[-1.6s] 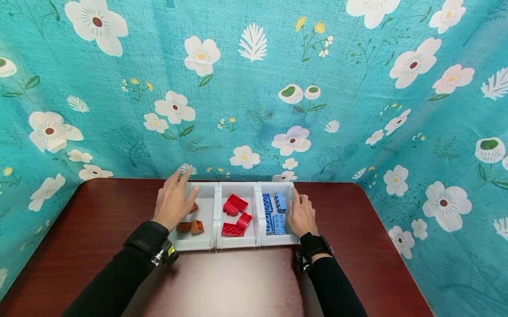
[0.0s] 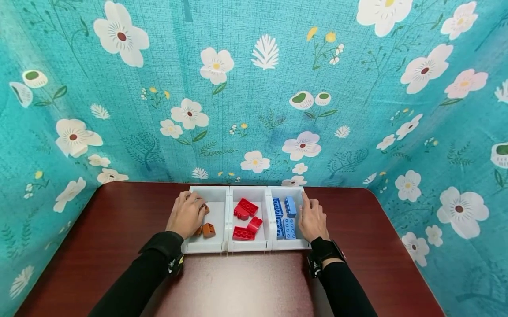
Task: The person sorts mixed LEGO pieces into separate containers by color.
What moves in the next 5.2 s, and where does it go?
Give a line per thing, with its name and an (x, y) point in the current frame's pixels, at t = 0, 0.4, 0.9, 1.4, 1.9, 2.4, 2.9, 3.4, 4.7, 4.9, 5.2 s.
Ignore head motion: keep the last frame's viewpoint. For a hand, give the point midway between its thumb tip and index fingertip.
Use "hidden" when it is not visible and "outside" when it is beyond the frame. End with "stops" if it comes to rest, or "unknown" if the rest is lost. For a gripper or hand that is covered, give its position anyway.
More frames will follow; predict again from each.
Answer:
brown square brick: (206, 209) (207, 207) (209, 206) (216, 203) (220, 202) stops
left hand: (205, 206) (208, 214) (213, 214) (219, 213) (224, 212) (217, 210) (213, 233) (216, 227) (211, 219) (207, 223) (212, 224)

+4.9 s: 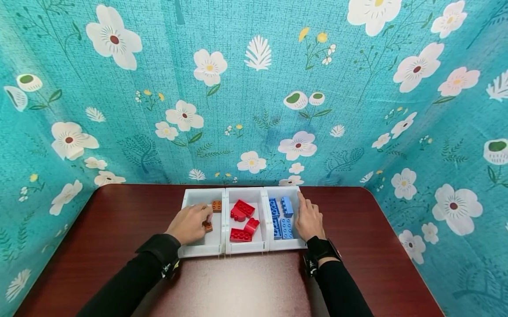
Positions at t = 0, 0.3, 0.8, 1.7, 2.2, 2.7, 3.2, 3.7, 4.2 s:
brown square brick: (208, 226) (210, 227) (216, 226) (217, 217) stops
brown square brick: hidden hidden hidden hidden hidden hidden (195, 235) (202, 233) (208, 232)
left hand: (204, 224) (208, 225) (214, 229) (216, 227) (217, 224) (205, 225) (198, 235) (204, 237) (210, 234)

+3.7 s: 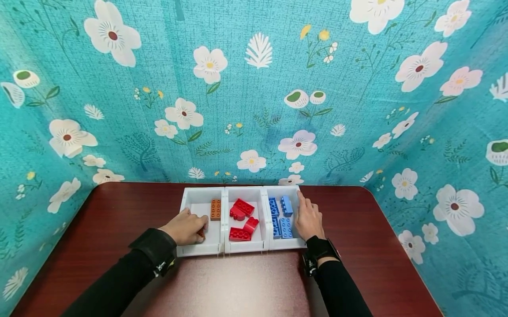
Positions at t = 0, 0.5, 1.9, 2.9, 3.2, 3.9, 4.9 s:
brown square brick: (201, 232) (207, 231) (211, 226) stops
left hand: (203, 236) (209, 233) (202, 232) (209, 233) (209, 233) (204, 194) (205, 193)

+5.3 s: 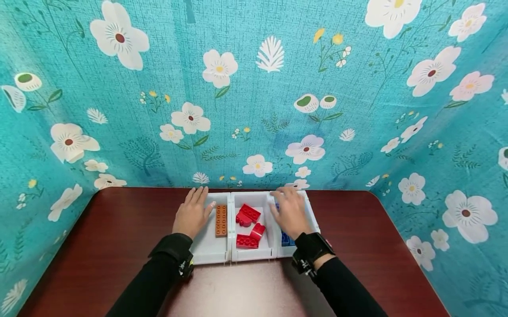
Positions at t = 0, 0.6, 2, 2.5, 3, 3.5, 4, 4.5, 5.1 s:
long red brick: (250, 213) hidden (239, 218) (239, 213) stops
small red brick: (243, 220) (243, 220) (243, 220) (243, 220) (243, 220) (243, 220) (243, 220) (240, 230) (249, 221)
right hand: (271, 200) (238, 218) (241, 218) (242, 214) (244, 212) (246, 213) (244, 220) (239, 230) (254, 212)

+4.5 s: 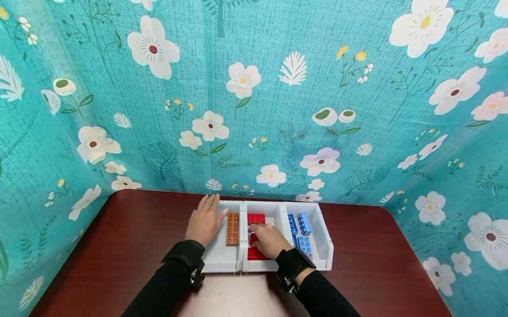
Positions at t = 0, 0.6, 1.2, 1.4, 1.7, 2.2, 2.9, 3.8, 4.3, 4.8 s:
long red brick: (256, 254) (256, 254) (256, 254) (256, 254) (256, 254) (254, 252) (254, 245) (253, 230) stops
small red brick: (254, 239) (263, 228) (270, 221) (270, 221) (270, 221) (270, 221) (270, 221) (270, 221) (270, 221) (269, 217)
right hand: (251, 238) (267, 221) (263, 242) (269, 248) (264, 254) (254, 256) (254, 250) (253, 236) (251, 234) (271, 231)

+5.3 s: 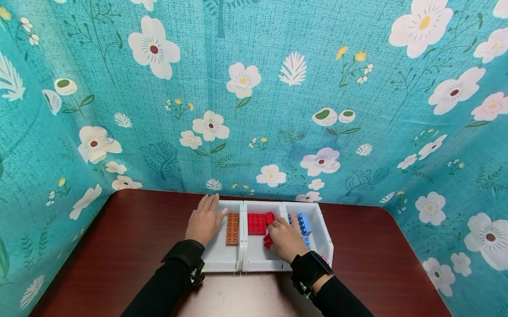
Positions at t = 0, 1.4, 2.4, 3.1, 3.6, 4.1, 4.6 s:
small red brick: (270, 217) (268, 216) hidden hidden (267, 229) stops
small red brick: (268, 240) (269, 251) stops
right hand: (270, 241) (266, 230) (268, 224) (269, 228) (276, 228) (275, 222) (272, 228)

